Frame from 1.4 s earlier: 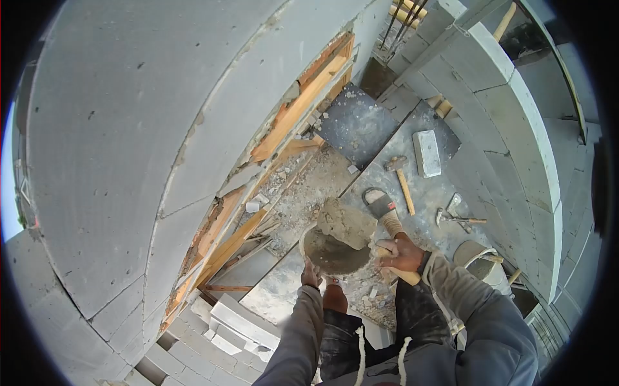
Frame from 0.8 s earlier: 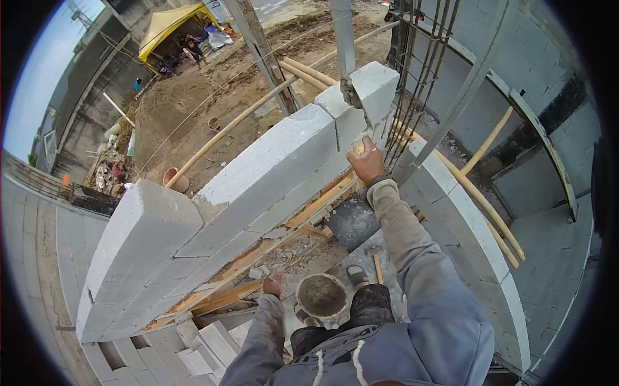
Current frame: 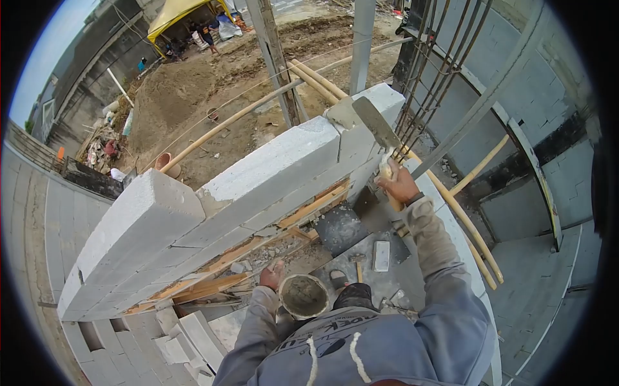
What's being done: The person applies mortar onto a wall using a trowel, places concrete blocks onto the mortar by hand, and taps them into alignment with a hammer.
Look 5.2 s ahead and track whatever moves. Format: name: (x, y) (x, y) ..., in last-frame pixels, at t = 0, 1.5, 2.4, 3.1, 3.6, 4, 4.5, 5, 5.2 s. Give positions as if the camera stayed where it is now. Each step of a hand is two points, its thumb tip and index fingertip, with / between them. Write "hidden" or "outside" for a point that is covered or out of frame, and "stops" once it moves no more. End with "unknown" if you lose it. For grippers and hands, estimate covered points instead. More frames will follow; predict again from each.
steel trowel with wooden handle: (381, 137) (270, 167) (244, 228) (224, 197) (274, 183) (344, 121) (340, 157) (319, 146) (264, 175)
left hand: (279, 263)/(280, 264) (254, 307)/(259, 311) (251, 298)/(250, 300) (223, 325)/(228, 328) (249, 299)/(253, 298) (254, 308)/(260, 310) (252, 284)/(255, 286) (256, 283)/(257, 282) (253, 288)/(254, 288)
right hand: (380, 181)/(380, 166) (282, 201)/(284, 196) (275, 255)/(275, 251) (258, 213)/(255, 205) (318, 189)/(314, 182) (363, 157)/(363, 143) (361, 195)/(362, 182) (329, 188)/(332, 173) (286, 212)/(286, 196)

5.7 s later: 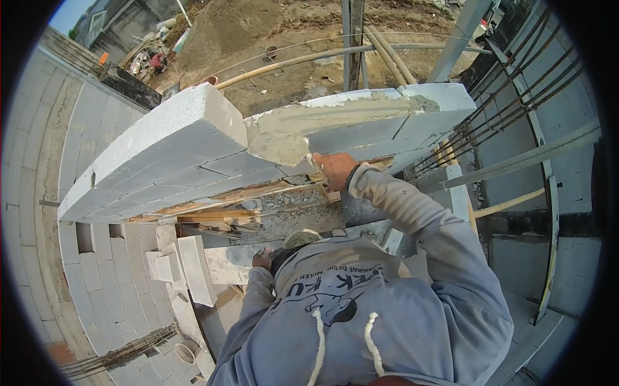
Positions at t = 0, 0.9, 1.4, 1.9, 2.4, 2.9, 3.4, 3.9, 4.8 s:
steel trowel with wooden handle: (287, 151) (432, 114) (452, 141) (367, 150) (315, 133) (232, 133) (248, 192) (243, 181) (303, 247)
left hand: (267, 247)/(267, 250) (262, 232)/(262, 231) (273, 233)/(272, 238) (271, 241)/(271, 243) (265, 239)/(264, 242) (245, 285)/(243, 285) (223, 255)/(223, 254) (246, 295)/(248, 299) (279, 261)/(281, 262)
right hand: (332, 179)/(320, 156) (425, 153)/(434, 142) (436, 177)/(448, 165) (380, 191)/(383, 173) (306, 180)/(307, 172) (209, 176)/(226, 157) (245, 244)/(251, 227) (237, 162)/(237, 172) (302, 260)/(309, 257)

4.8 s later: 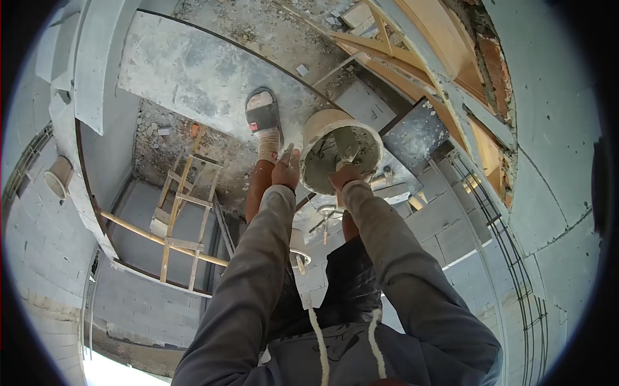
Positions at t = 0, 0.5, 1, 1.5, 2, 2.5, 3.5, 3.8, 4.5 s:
steel trowel with wooden handle: (345, 152) (338, 151) (333, 159) (502, 256) (575, 146) hidden (562, 201) (585, 150) (592, 173)
left hand: (296, 152)/(290, 145) (306, 154)/(302, 153) (294, 154)/(296, 158) unknown
right hand: (332, 176)/(341, 173) (333, 180)/(340, 167) (353, 207)/(354, 188) outside/(486, 382) unknown

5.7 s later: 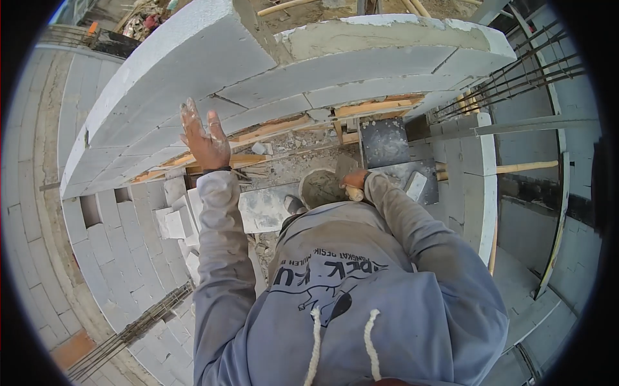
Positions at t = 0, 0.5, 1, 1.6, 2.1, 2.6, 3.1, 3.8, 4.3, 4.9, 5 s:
steel trowel with wooden handle: (348, 176) (330, 194) stops
left hand: (214, 118)/(195, 105) (242, 253)/(242, 255) (280, 206)/(271, 201) (271, 160)/(270, 157) (353, 190)/(349, 186) (257, 206)/(256, 204) (222, 265)/(225, 266) (232, 284)/(247, 281) (199, 256)/(205, 254) (177, 242)/(185, 242) (175, 240)/(184, 239)
right hand: (339, 185)/(344, 186) (353, 200)/(358, 202) (407, 175)/(408, 178) (391, 249)/(394, 254) (391, 231)/(394, 236) (416, 174)/(414, 173) (241, 168)/(245, 168) (183, 200)/(185, 196) (195, 200)/(197, 196) (176, 210)/(179, 204) (171, 213)/(176, 206)

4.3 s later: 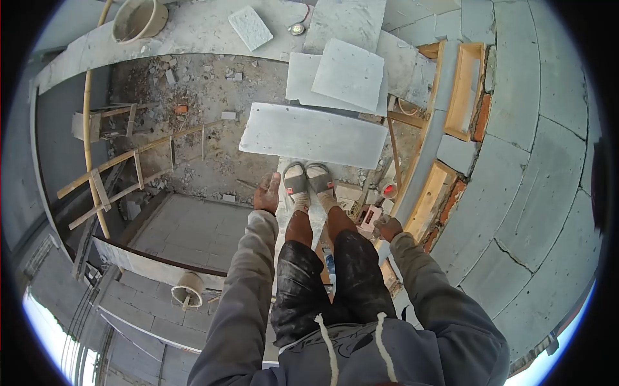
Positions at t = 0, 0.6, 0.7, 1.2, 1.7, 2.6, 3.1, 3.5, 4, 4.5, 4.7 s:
short cut concrete block: (348, 74) (348, 74) (348, 78) (330, 135) (341, 122) stops
long concrete block: (324, 92) (324, 92) (324, 92) (324, 92) (331, 87) (357, 87) (358, 230) (390, 283) (359, 348) (355, 337) (350, 340)
left hand: (276, 175)/(273, 172) (319, 64)/(306, 65) (325, 59)/(313, 64) (307, 119)/(306, 124) (281, 64)/(272, 70) (310, 36)/(309, 39) (388, 212)/(377, 211) (459, 315)/(445, 304) (400, 384)/(406, 369) (408, 370)/(403, 357) (401, 373)/(399, 356)
right hand: (375, 222)/(378, 222) (381, 108)/(383, 110) (382, 90)/(384, 93) (355, 131)/(362, 130) (390, 91)/(390, 92) (432, 118)/(426, 110) (440, 306)/(426, 287) (384, 354)/(373, 336) outside/(334, 377) (332, 385)/(325, 368) outside/(325, 373)

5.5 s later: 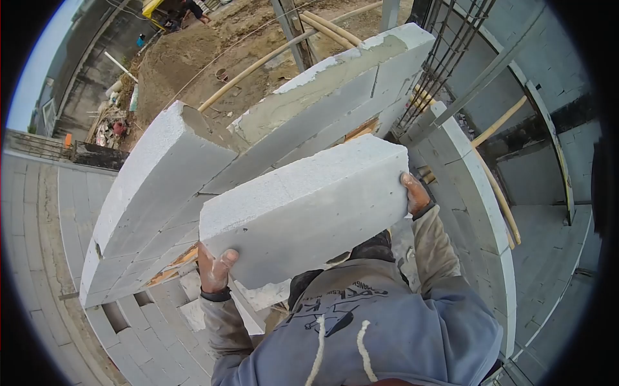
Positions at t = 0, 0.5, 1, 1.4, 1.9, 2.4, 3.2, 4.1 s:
long concrete block: (308, 210) (374, 162) (327, 203) (313, 211) (244, 70) (265, 61) (251, 71) (341, 143)
left hand: (236, 255)/(222, 220) (393, 209)/(360, 106) (338, 250)/(265, 183) (304, 275)/(228, 206) (195, 162)/(135, 94) (197, 123)/(172, 81) (201, 120)/(172, 80) (309, 194)/(285, 135)
right hand: (404, 178)/(388, 171) (419, 197)/(413, 128) (372, 214)/(335, 160) (375, 203)/(328, 150) (333, 51)/(251, 7) (307, 52)/(250, 25) (303, 54)/(247, 29) (401, 149)/(359, 109)

